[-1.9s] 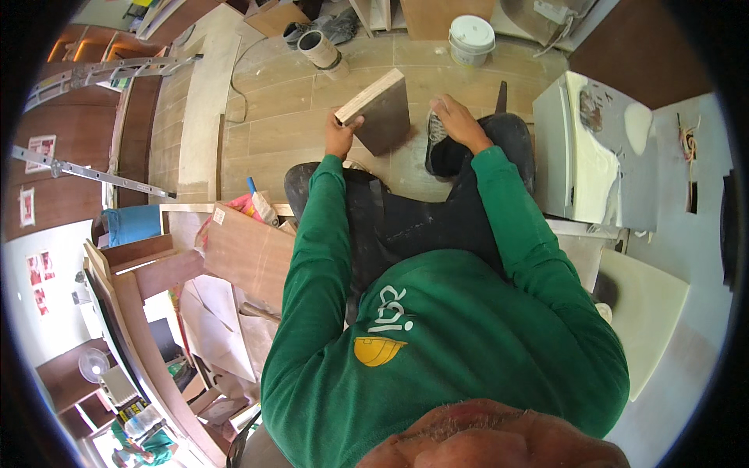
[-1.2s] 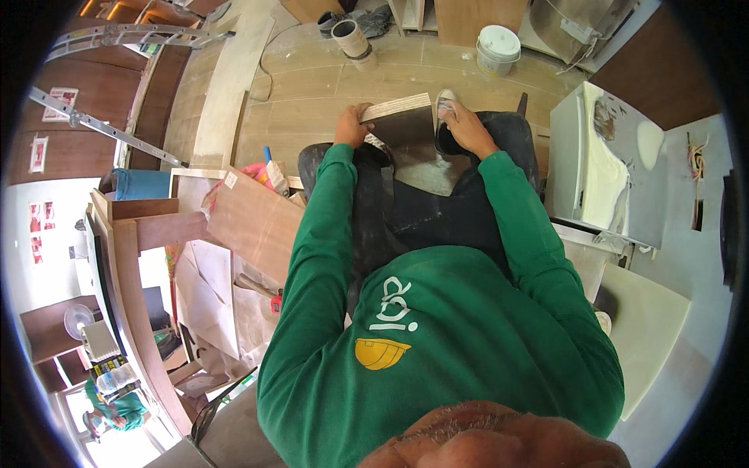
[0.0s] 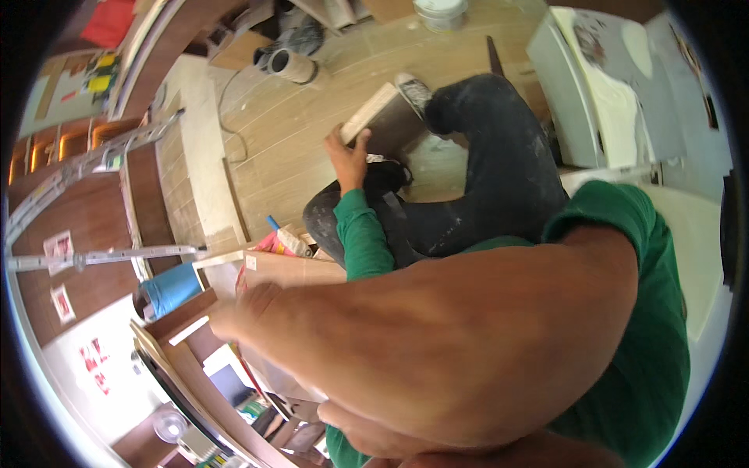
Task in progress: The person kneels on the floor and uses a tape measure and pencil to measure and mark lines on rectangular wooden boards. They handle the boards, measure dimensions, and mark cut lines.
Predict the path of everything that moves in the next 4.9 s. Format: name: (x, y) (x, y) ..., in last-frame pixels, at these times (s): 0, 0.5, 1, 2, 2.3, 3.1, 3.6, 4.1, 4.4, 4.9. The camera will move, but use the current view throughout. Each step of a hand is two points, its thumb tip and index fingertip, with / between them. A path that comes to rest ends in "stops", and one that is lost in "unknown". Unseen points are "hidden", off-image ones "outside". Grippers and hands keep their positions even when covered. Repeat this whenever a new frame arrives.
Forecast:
right hand: (402, 414)/(336, 361) (407, 76)/(412, 58) (438, 127)/(436, 123) (435, 130)/(435, 125) (430, 131)/(430, 128) (425, 133)/(424, 130) (427, 134)/(426, 131) (429, 134)/(429, 131) stops

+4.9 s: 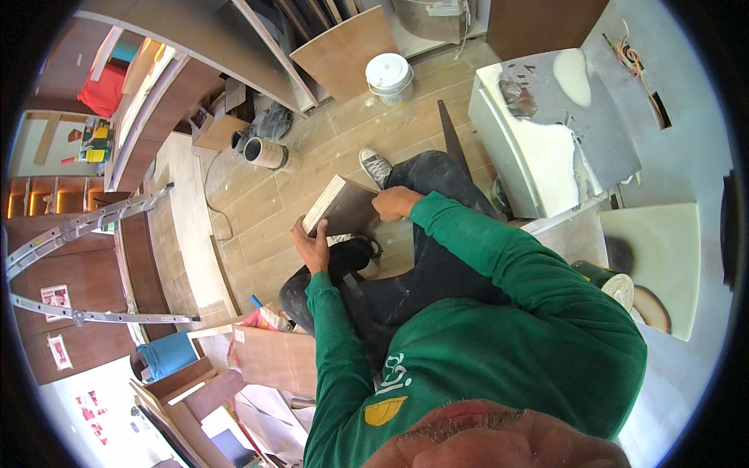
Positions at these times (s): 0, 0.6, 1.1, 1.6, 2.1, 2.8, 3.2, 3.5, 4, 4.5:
thick dark-faced plywood block: (343, 207) (340, 207) (335, 214) (334, 216) (335, 221) (334, 219) (331, 218) (335, 215) (351, 190) (352, 194)
thin plywood board with sticker: (277, 359) (277, 359) (277, 359) (277, 359) (277, 359) (298, 358) (244, 338) (262, 278) (319, 274) (319, 278)
left hand: (325, 220)/(304, 217) (327, 220)/(305, 215) (328, 218)/(306, 215) (321, 213)/(307, 214) (312, 228)/(283, 230) (277, 386)/(283, 378) (216, 362)/(224, 356) (216, 286)/(228, 287) (284, 236)/(286, 245) (256, 288)/(240, 287)
right hand: (389, 215)/(389, 211) (387, 214)/(381, 202) (365, 228)/(334, 202) (359, 230)/(332, 201) (354, 224)/(325, 198) (356, 220)/(325, 201) (352, 221)/(322, 201) (355, 224)/(327, 205) (353, 212)/(346, 212) (345, 208)/(349, 213)

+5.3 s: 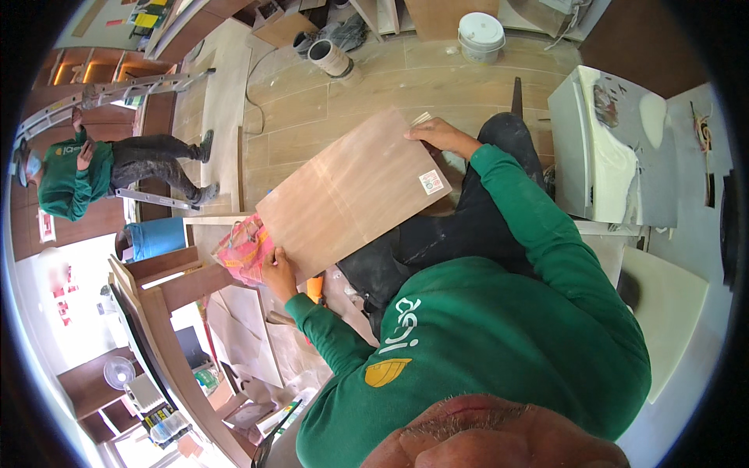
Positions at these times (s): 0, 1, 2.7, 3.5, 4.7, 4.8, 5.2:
thick dark-faced plywood block: (423, 122) (425, 123) (424, 123) (428, 121) (399, 125) (416, 112) (450, 62)
thin plywood board with sticker: (353, 197) (352, 193) (353, 191) (352, 191) (297, 285) (305, 282) (310, 280)
left hand: (279, 249)/(277, 248) (281, 246)/(276, 246) (280, 246)/(276, 245) (281, 244)/(278, 242) (290, 348)/(303, 348) (292, 346)/(305, 348) (294, 326)/(284, 337)
right hand: (407, 135)/(410, 141) (410, 131)/(411, 135) (409, 131)/(412, 135) (413, 129)/(415, 134) (413, 123)/(417, 107) (419, 103)/(430, 91) (463, 50)/(480, 51)

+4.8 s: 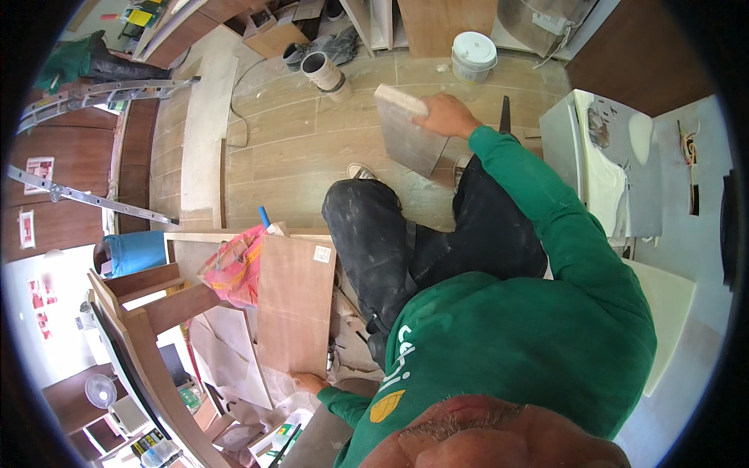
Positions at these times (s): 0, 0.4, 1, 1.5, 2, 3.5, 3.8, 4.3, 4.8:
thick dark-faced plywood block: (411, 132) (447, 82) (498, 67) (381, 16) hidden outside outside (345, 0) hidden
large light plywood sheet: (448, 25) (448, 25) (448, 25) (448, 25) (448, 25) (448, 25) (448, 25) (448, 25) (424, 31)
left hand: (287, 372)/(299, 371) (287, 351)/(276, 362) (396, 149)/(387, 136) (408, 144)/(397, 137) (388, 155)/(380, 147) outside outside outside outside
right hand: (415, 123)/(424, 110) (461, 71)/(476, 72) (507, 58)/(522, 58) outside outside (415, 11)/(425, 13) outside outside outside

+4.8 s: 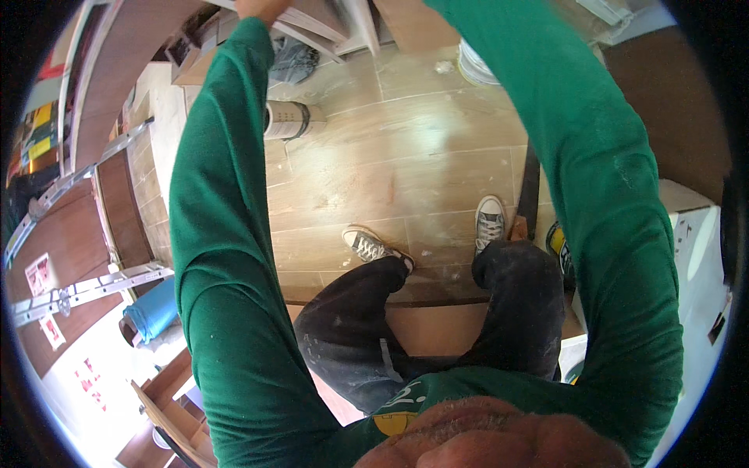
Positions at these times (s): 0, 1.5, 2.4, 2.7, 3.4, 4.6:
thin plywood board with sticker: (317, 387) (317, 387) (317, 387) (317, 387) (317, 387) (306, 437)
large light plywood sheet: (415, 21) (433, 17) hidden (507, 315) (360, 344) (346, 360)
left hand: outside (397, 310)/(388, 278) (395, 265)/(348, 232) (352, 392)/(347, 320) (332, 424)/(326, 414) (316, 432)/(318, 425)

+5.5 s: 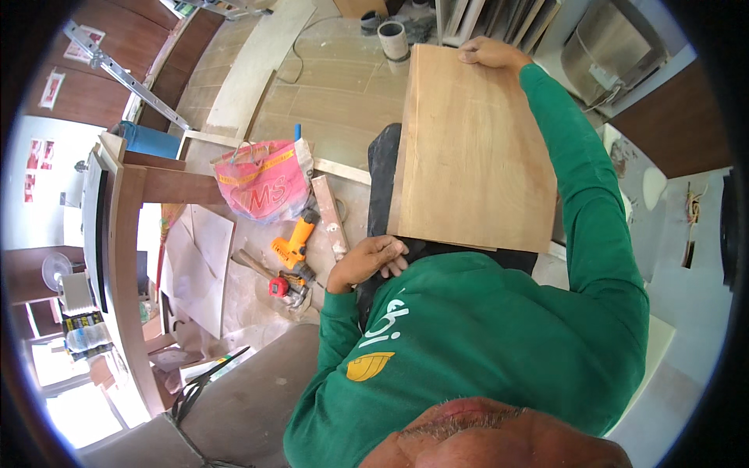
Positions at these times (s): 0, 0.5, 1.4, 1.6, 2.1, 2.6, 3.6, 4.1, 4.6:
thin plywood board with sticker: (398, 175) hidden hidden hidden hidden hidden (397, 154) (270, 196) (286, 208)
large light plywood sheet: (477, 150) (458, 162) (451, 165) (450, 162) (453, 161) (450, 154) (494, 159) (480, 135) (458, 149)
left hand: (399, 241)/(405, 250) (389, 239)/(380, 219) (376, 239)/(368, 222) (375, 216)/(362, 200) (397, 233)/(380, 213) (420, 229)/(402, 225) (389, 188)/(387, 180) (249, 248)/(244, 238) (271, 252)/(262, 248)
right hand: (462, 57)/(462, 57) (442, 73)/(445, 69) (448, 71)/(453, 66) (438, 71)/(444, 65) (526, 158)/(534, 155) (519, 128)/(528, 124) (567, 158)/(563, 158) (550, 137)/(543, 138) (527, 129)/(532, 129)

